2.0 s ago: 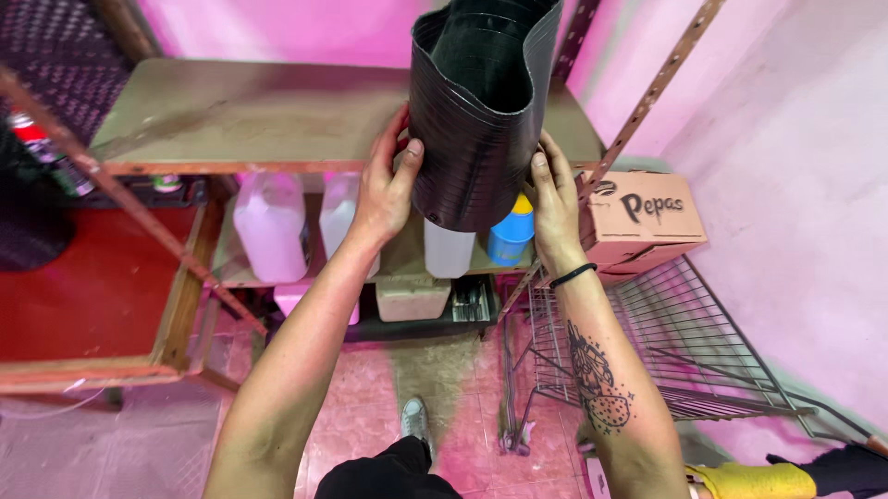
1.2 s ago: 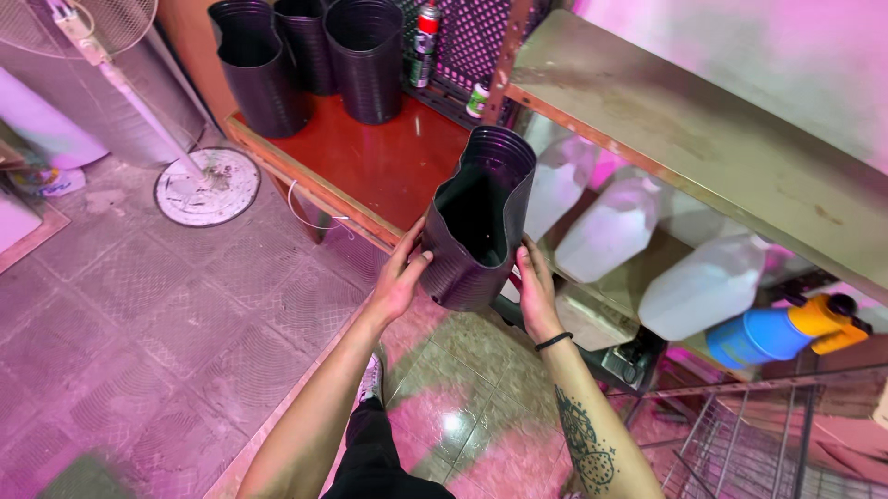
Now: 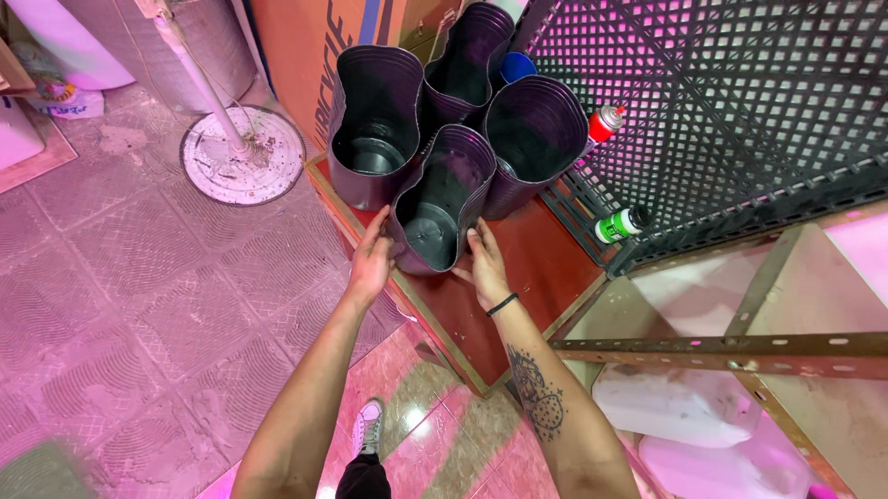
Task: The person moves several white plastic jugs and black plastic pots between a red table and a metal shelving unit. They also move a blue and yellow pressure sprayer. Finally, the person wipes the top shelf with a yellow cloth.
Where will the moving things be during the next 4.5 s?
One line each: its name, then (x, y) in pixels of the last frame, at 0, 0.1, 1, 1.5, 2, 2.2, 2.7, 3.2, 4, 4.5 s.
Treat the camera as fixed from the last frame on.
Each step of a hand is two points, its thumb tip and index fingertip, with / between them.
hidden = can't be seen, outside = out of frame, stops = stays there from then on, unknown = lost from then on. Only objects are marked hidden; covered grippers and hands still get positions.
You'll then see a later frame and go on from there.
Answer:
black plastic pot: (441, 201) (441, 189) (431, 181) stops
white plastic jug with label: (673, 405) (673, 405) (673, 405) (673, 405) (673, 405) (673, 405) (673, 405) (680, 414) (586, 473) (526, 340)
left hand: (392, 241)/(392, 208) (391, 227)/(389, 194) (361, 294)/(357, 265) (458, 476)/(457, 436) outside outside/(611, 496) (669, 442)/(656, 405) (686, 414)/(674, 381) outside/(553, 470) (493, 370)/(494, 335)
right hand: (469, 229)/(478, 217) (469, 218)/(478, 209) (480, 316)/(480, 288) outside outside outside outside/(689, 485) (726, 464)/(709, 450) outside (544, 410)/(555, 386)

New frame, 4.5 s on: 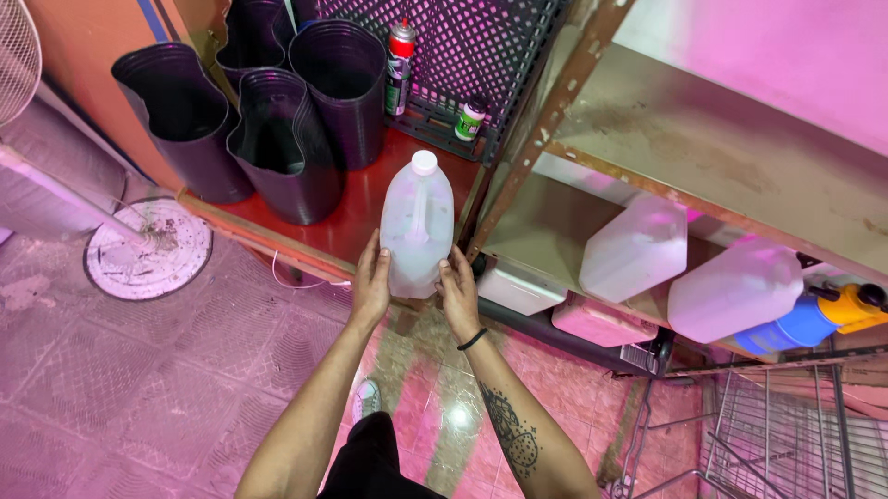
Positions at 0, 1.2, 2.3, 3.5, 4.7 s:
white plastic jug with label: (418, 226) (418, 115) (409, 123) stops
white plastic jug: (634, 249) (634, 249) (634, 249) (634, 249) (623, 338)
left hand: (387, 249)/(380, 227) (381, 121)/(379, 121) (504, 380)/(506, 362) (624, 265)/(608, 248) (593, 361)/(588, 332)
right hand: (442, 258)/(452, 243) (423, 143)/(440, 142) (612, 439)/(605, 410) (683, 300)/(674, 292) (681, 389)/(669, 363)

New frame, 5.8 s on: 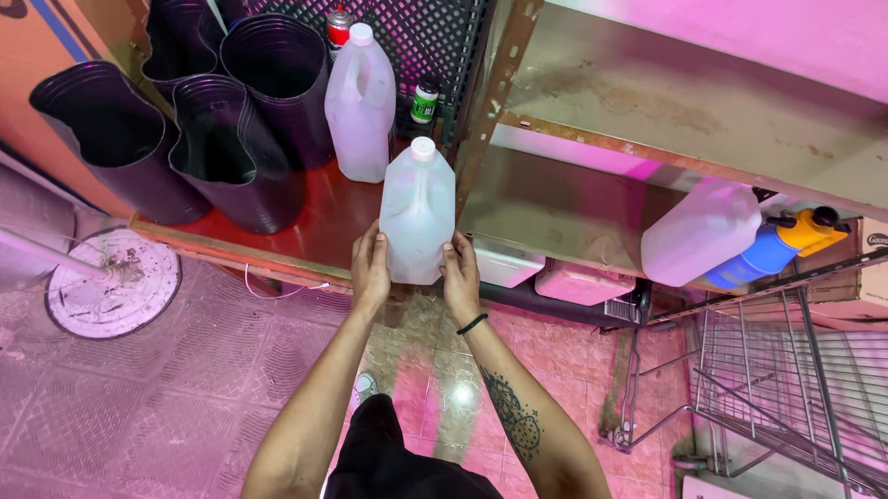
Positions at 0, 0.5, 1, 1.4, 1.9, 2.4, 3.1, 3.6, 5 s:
white plastic jug: (418, 213) (424, 141) (426, 130) (426, 140) stops
white plastic jug: (699, 233) (699, 233) (699, 233) (699, 233) (699, 233) (699, 233) (699, 233) (697, 234) (510, 307)
left hand: (380, 236)/(379, 219) (388, 162)/(383, 148) (388, 159)/(381, 144) (378, 242)/(375, 225) (491, 354)/(490, 331) (609, 375)/(604, 355) (679, 269)/(661, 256) (694, 231)/(672, 218) (490, 354)/(473, 323)
right hand: (446, 242)/(454, 230) (423, 173)/(452, 161) (415, 175)/(449, 159) (442, 267)/(450, 245) (579, 387)/(578, 364) (699, 426)/(692, 405) (734, 296)/(724, 288) (744, 245)/(731, 240) (562, 367)/(561, 335)

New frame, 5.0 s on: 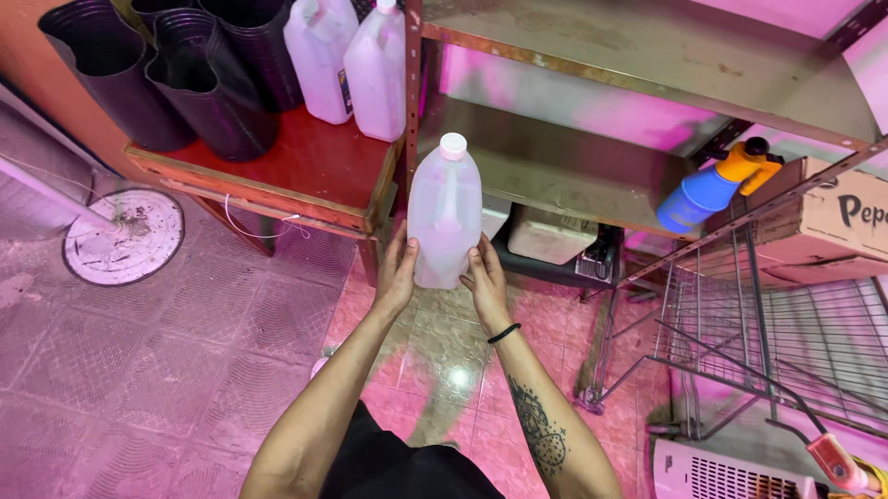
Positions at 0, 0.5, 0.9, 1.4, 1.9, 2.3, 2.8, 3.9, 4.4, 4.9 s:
white plastic jug: (444, 213) (329, 173) (315, 131) (307, 124) stops
blue and yellow pressure sprayer: (713, 189) (713, 189) (713, 189) (713, 189) (713, 189) (713, 189) (713, 189) (705, 188) (705, 192) (644, 251)
left hand: (412, 239)/(404, 220) (281, 185)/(282, 174) (265, 142)/(268, 134) (255, 123)/(262, 120) (302, 221)/(310, 215) (460, 279)/(466, 270) (589, 280)/(587, 274) (696, 176)/(678, 174) (695, 184)/(679, 177) (622, 245)/(609, 231)
right hand: (472, 247)/(482, 230) (334, 193)/(353, 182) (298, 144)/(324, 141) (309, 141)/(333, 137) (414, 237)/(420, 224) (564, 321)/(561, 307) (689, 356)/(677, 343) (720, 194)/(721, 195) (718, 206)/(722, 204) (650, 268)/(662, 259)

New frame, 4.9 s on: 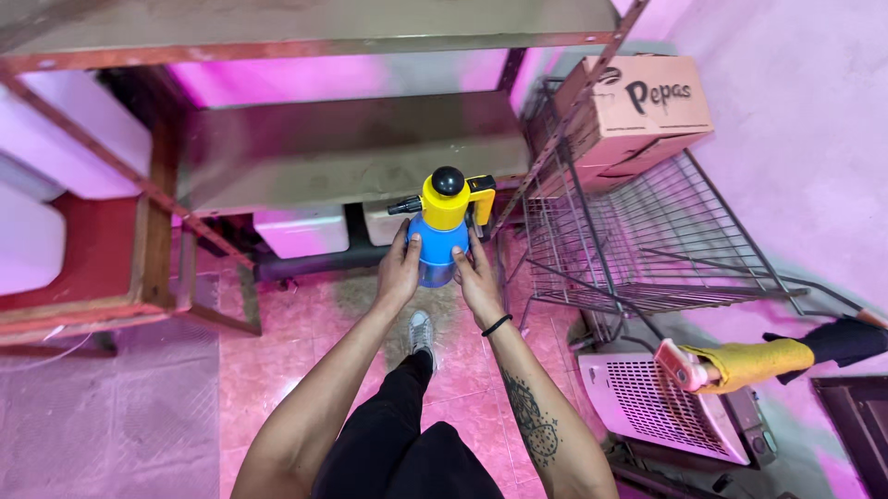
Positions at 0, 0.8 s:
blue and yellow pressure sprayer: (441, 229) (133, 306)
left hand: (417, 232)/(408, 216) (98, 329)/(96, 308)
right hand: (453, 245)/(469, 226) (150, 322)/(181, 281)

